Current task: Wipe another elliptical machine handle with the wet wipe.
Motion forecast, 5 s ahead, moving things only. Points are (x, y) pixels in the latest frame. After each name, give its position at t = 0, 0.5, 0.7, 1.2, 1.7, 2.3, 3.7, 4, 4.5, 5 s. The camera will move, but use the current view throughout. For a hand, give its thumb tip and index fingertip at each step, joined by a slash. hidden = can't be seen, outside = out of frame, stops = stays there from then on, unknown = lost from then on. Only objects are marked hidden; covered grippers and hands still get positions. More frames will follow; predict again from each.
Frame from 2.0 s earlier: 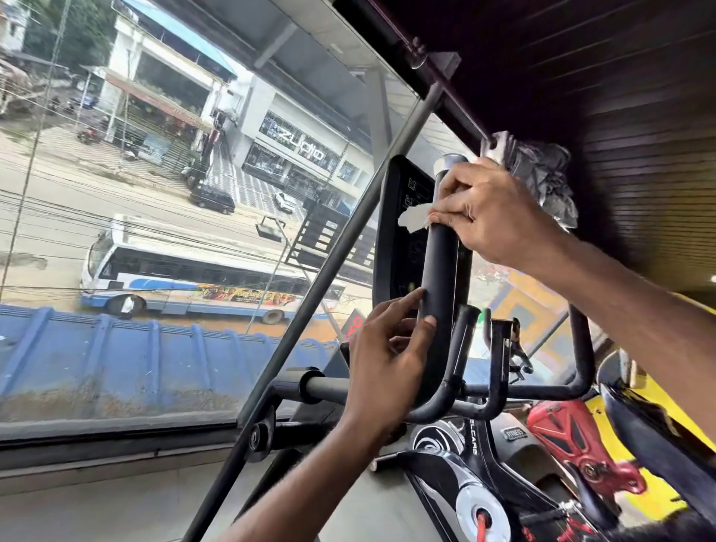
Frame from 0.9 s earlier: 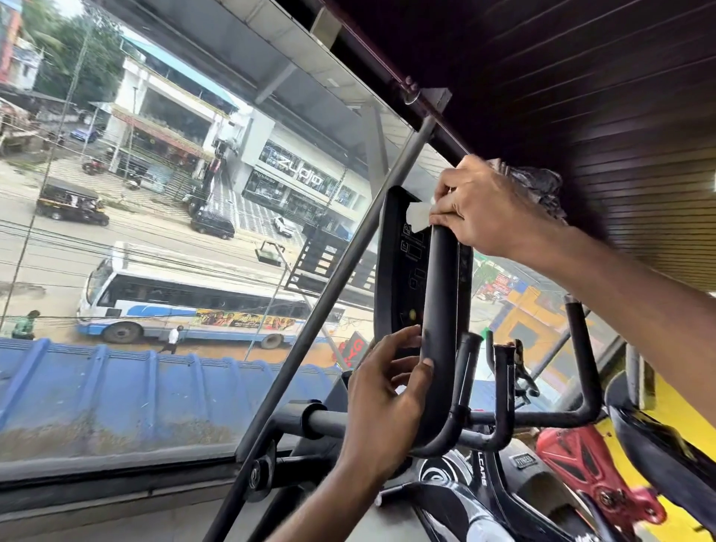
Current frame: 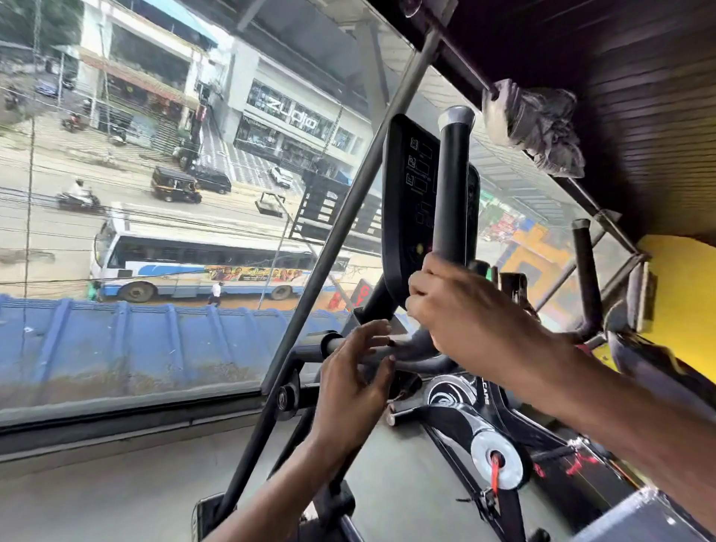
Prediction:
white wet wipe: (395, 302) (368, 371) (358, 396) (383, 485) (452, 530) outside (434, 498) (429, 488) (433, 475) (442, 477)
left hand: (386, 358)/(388, 326) (358, 386)/(377, 359) (362, 399)/(367, 394) (375, 474)/(374, 481) (444, 509)/(445, 515) outside/(480, 530) (444, 536)/(415, 471) (417, 493)/(422, 490) (411, 451)/(423, 451) (438, 448)/(435, 448)
right hand: (431, 316)/(428, 334) (388, 381)/(373, 386) (369, 396)/(369, 401) (395, 492)/(394, 482) outside/(471, 540) outside (437, 503)/(433, 510) (441, 497)/(422, 495) (463, 500)/(440, 494) (451, 500)/(445, 469)

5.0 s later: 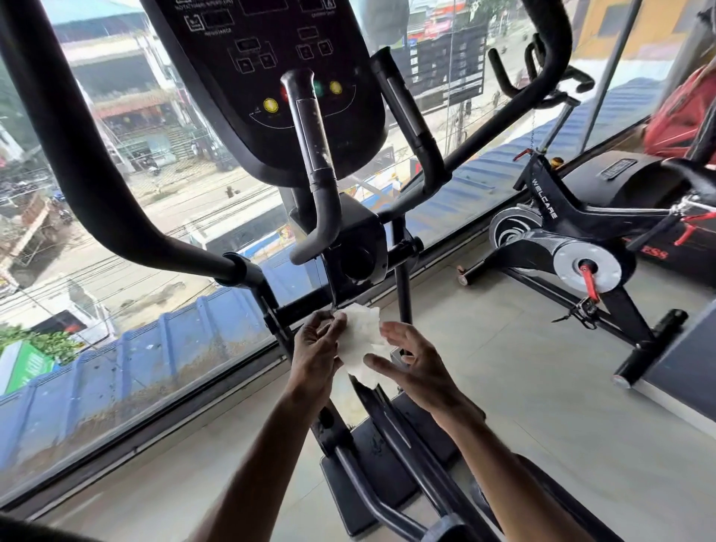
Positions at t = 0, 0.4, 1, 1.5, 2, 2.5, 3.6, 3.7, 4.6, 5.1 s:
white wet wipe: (361, 341) (366, 356) (376, 347) (368, 362) (353, 363) (355, 357) (354, 365) (359, 364) (358, 352) (357, 342)
left hand: (345, 316)/(346, 318) (359, 336)/(347, 317) (369, 349)/(366, 347) (363, 355)/(345, 346) (346, 347)/(344, 333) (345, 346)/(340, 325) (339, 341)/(346, 349) (340, 340)/(350, 345) (349, 357)/(347, 344) (334, 334)/(340, 329)
right hand: (364, 361)/(379, 330) (368, 353)/(369, 356) (365, 344)/(367, 339) (368, 340)/(388, 314) (368, 351)/(388, 332) (363, 360)/(367, 357) (357, 350)/(359, 342) (357, 345)/(361, 342) (365, 355)/(355, 339) (354, 345)/(360, 326)

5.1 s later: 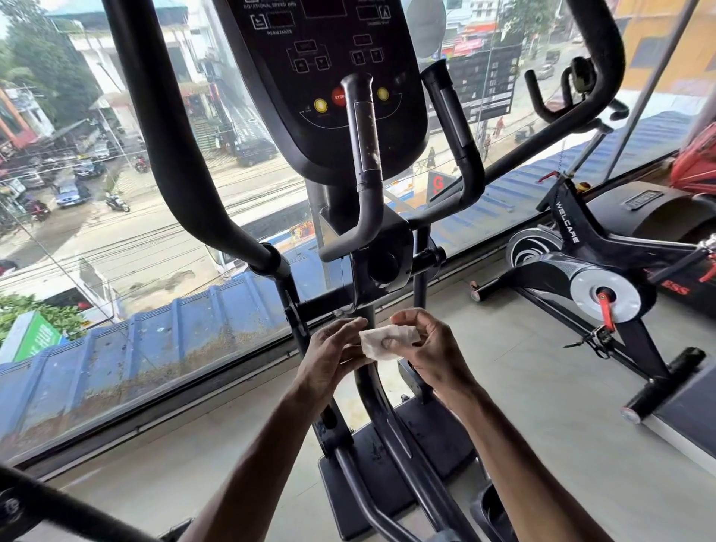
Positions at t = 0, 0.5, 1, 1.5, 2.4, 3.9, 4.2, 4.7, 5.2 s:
white wet wipe: (387, 341) (376, 307) (383, 244) (377, 182) (372, 142) (354, 97) (346, 120) (356, 147) (343, 112)
left hand: (365, 331)/(370, 327) (362, 314)/(366, 310) (343, 254)/(351, 239) (361, 186)/(358, 180) (359, 184)/(369, 177) (356, 176)/(365, 170) (357, 181)/(372, 180) (361, 194)/(367, 180) (356, 182)/(366, 173)
right hand: (383, 344)/(390, 326) (367, 319)/(384, 299) (383, 247)/(390, 241) (379, 179)/(386, 174) (375, 144)/(375, 136) (353, 105)/(349, 99) (341, 113)/(341, 111) (352, 156)/(351, 154) (342, 99)/(348, 107)

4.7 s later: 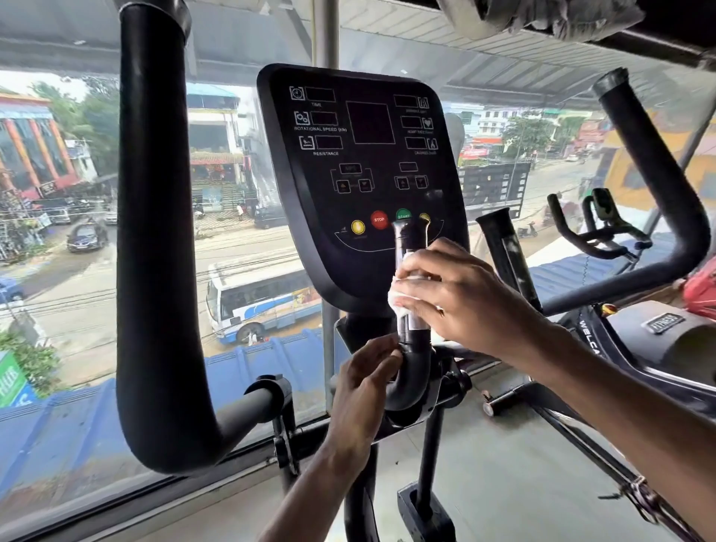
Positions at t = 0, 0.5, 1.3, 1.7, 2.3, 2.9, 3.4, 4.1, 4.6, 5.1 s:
white wet wipe: (403, 297) (391, 254) (420, 338) (415, 325) (424, 284) (409, 261) (415, 215) (408, 216) (410, 254) (410, 258)
left hand: (401, 353)/(412, 340) (397, 338)/(413, 332) (396, 336)/(408, 335) (400, 341)/(415, 338) (404, 330)/(410, 314) (400, 310)/(404, 303) (408, 310)/(409, 303) (405, 312)/(407, 303) (401, 326)/(406, 311) (403, 327)/(412, 330)
right hand: (396, 307)/(395, 303) (392, 242)/(397, 249) (427, 339)/(431, 328) (420, 323)/(424, 312) (434, 284)/(435, 274) (417, 254)/(419, 244) (421, 208)/(414, 207) (399, 213)/(397, 211) (421, 247)/(417, 236) (416, 253)/(412, 244)

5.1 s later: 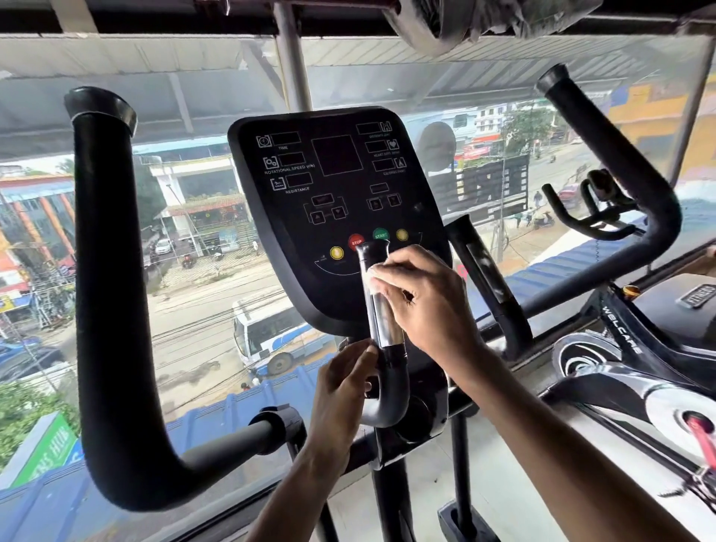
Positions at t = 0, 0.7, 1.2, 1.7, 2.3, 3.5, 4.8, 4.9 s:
white wet wipe: (375, 279) (425, 343) (397, 376) (394, 391) (396, 388) (380, 422) (361, 430) (366, 427)
left hand: (377, 347)/(389, 348) (380, 365)/(392, 356) (376, 369)/(397, 376) (374, 366)/(389, 380) (370, 377)/(388, 382) (383, 406)/(387, 403) (374, 416)/(379, 408) (372, 415)/(376, 406)
right hand: (379, 274)/(375, 266) (423, 341)/(424, 335) (402, 380)/(402, 371) (400, 396)/(404, 391) (397, 392)/(401, 387) (374, 435)/(384, 434) (367, 430)/(371, 424) (370, 432)/(375, 427)

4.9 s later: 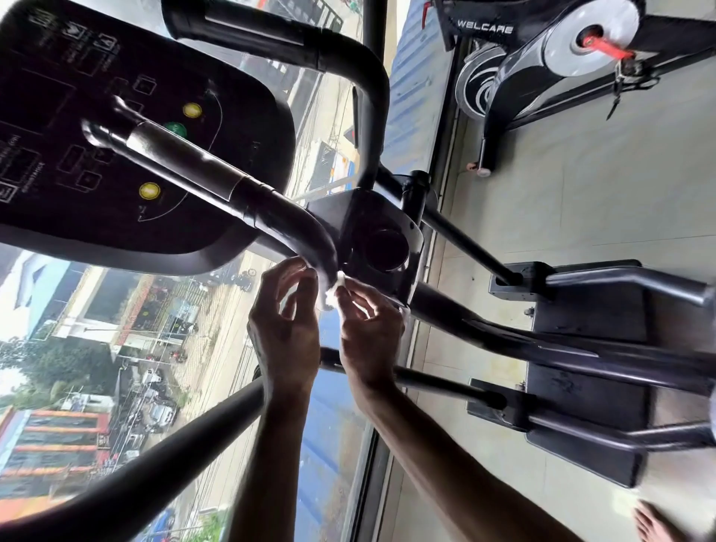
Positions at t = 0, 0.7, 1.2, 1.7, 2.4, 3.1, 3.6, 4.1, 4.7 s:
white wet wipe: (336, 291) (335, 306) (334, 292) (336, 295) hidden hidden (330, 292) (325, 282) (327, 277)
right hand: (341, 290)/(343, 282) (337, 297)/(334, 299) (339, 295)/(338, 288) (341, 295)/(339, 296) (346, 313)/(333, 280) unknown

